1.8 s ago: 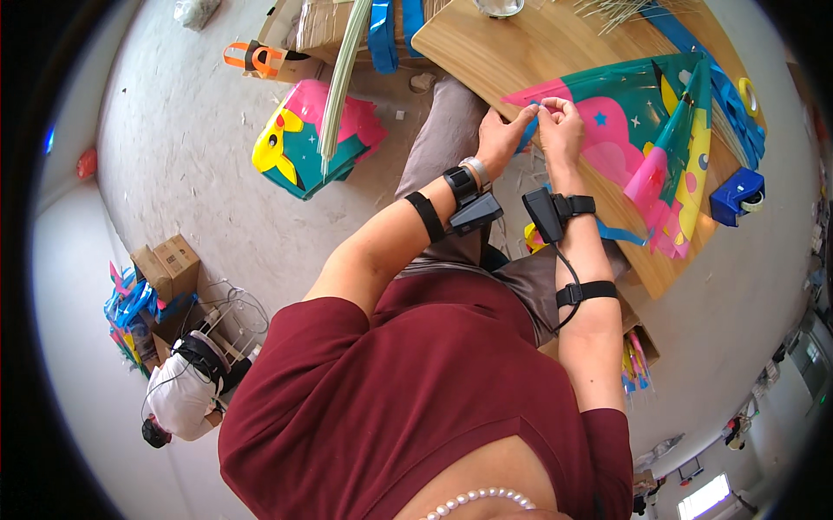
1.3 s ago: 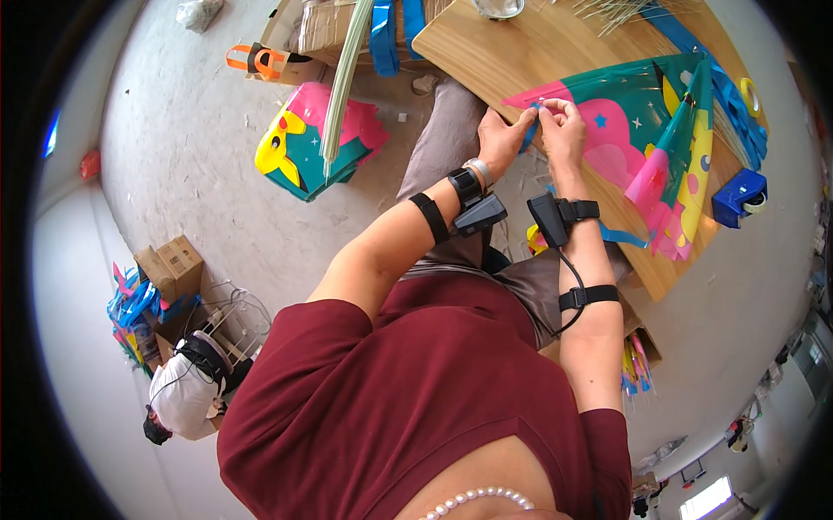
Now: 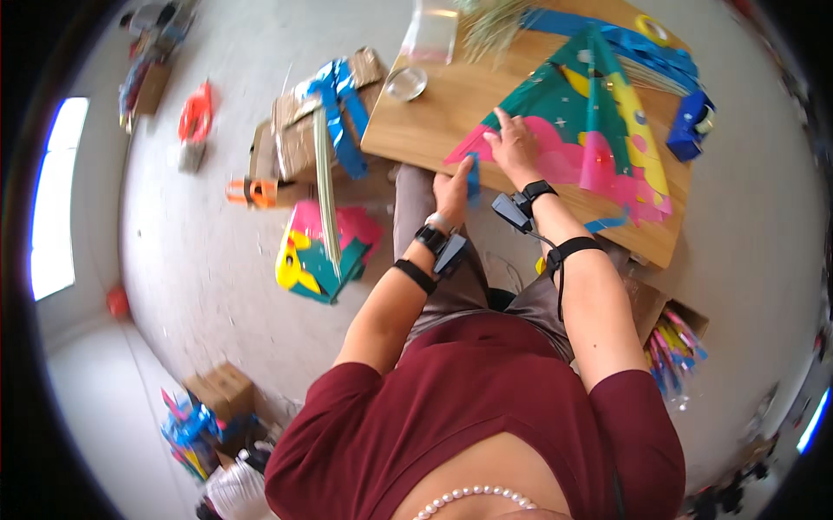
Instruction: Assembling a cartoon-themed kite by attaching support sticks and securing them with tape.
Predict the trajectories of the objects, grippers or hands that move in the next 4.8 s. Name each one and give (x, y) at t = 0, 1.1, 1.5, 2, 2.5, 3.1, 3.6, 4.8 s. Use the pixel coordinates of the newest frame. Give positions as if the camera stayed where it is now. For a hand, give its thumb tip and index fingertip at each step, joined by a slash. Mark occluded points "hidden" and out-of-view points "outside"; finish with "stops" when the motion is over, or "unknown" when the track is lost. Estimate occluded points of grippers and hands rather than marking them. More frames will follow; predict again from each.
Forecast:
Pikachu kite sheet: (579, 127) (597, 126) (598, 108) (590, 117) (587, 126) (588, 118) (596, 124) (596, 124)
short narrow blue ribbon: (474, 179) (425, 136) (423, 115) (503, 182) stops
left hand: (469, 157)/(468, 159) (436, 79)/(431, 77) (436, 31)/(434, 30) (524, 121)/(532, 104) (545, 184)/(551, 151) (558, 203)/(558, 165) (487, 124)/(486, 99) (404, 143)/(399, 150)
right hand: (485, 133)/(499, 109) (702, 187)/(702, 186) (727, 172)/(727, 167) (668, 169)/(672, 165) (597, 190)/(603, 167) (566, 200)/(574, 171) (568, 193)/(581, 166) (580, 198)/(590, 170)

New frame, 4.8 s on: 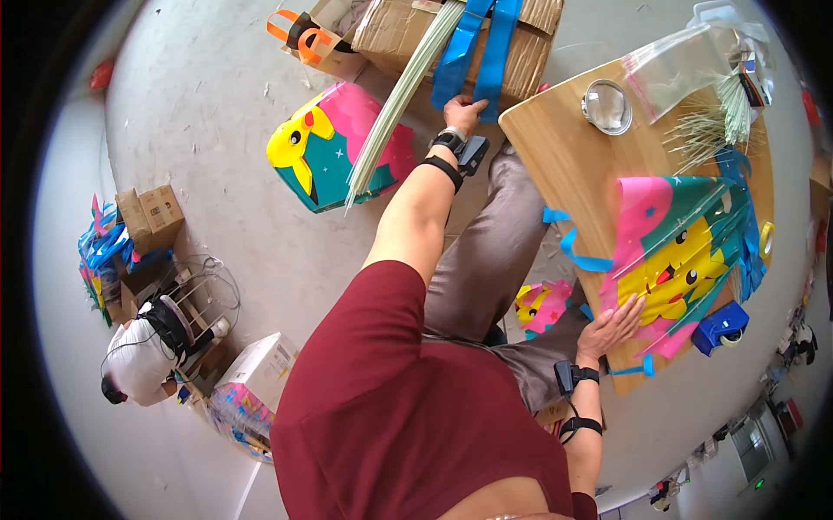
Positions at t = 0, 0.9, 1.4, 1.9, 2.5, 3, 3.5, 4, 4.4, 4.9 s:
left hand: (488, 103)/(476, 102) (464, 97)/(466, 99) (465, 97)/(466, 99) (466, 99)/(466, 101) (478, 95)/(475, 99) (477, 104)/(450, 100) (473, 101)/(467, 104) (468, 98)/(467, 101) (475, 97)/(472, 95) (489, 102)/(477, 102)

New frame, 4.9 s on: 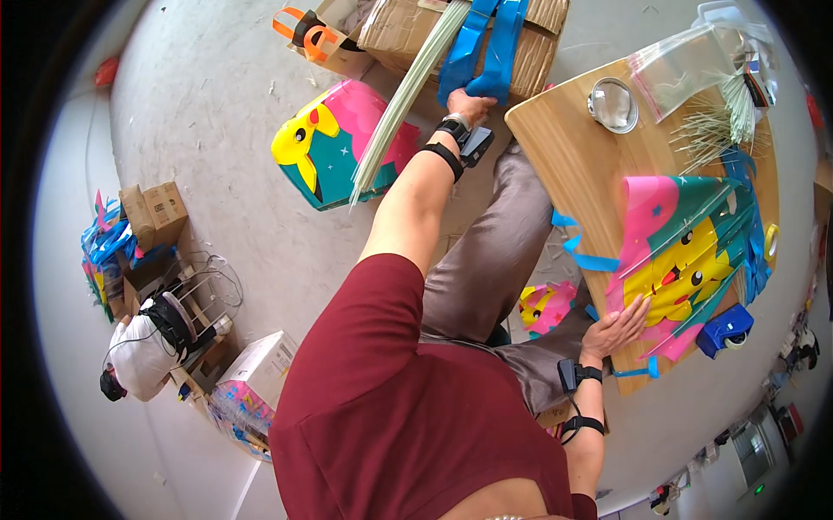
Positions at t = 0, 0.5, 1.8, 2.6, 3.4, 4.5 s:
long wide blue ribbon: (500, 57) (496, 61) (497, 51) (493, 82) (480, 155) (472, 304)
left hand: (496, 101)/(484, 100) (485, 95)/(478, 96) (489, 84)/(493, 91) (456, 113)/(455, 114) (460, 199)/(465, 200) (258, 279)/(255, 281)

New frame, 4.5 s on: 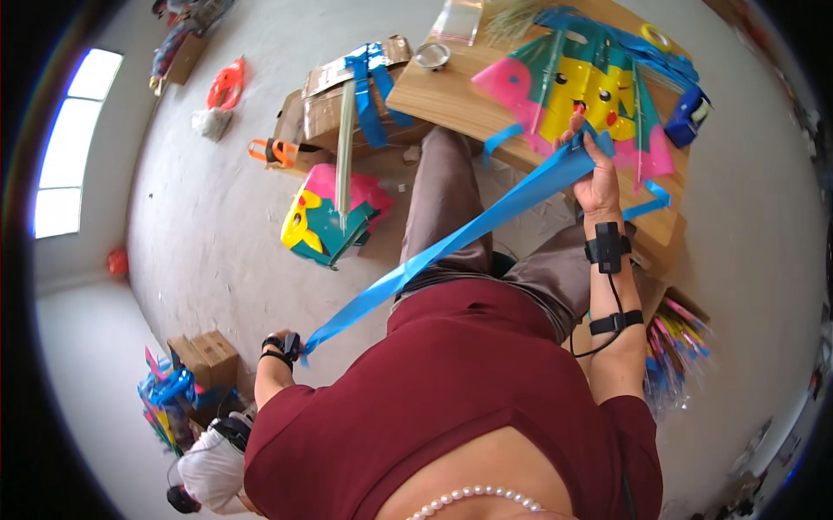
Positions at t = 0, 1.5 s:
long wide blue ribbon: (456, 239) (541, 227)
left hand: (303, 348)/(302, 351) (557, 151)/(568, 164)
right hand: (584, 133)/(574, 116) (614, 185)/(594, 176)

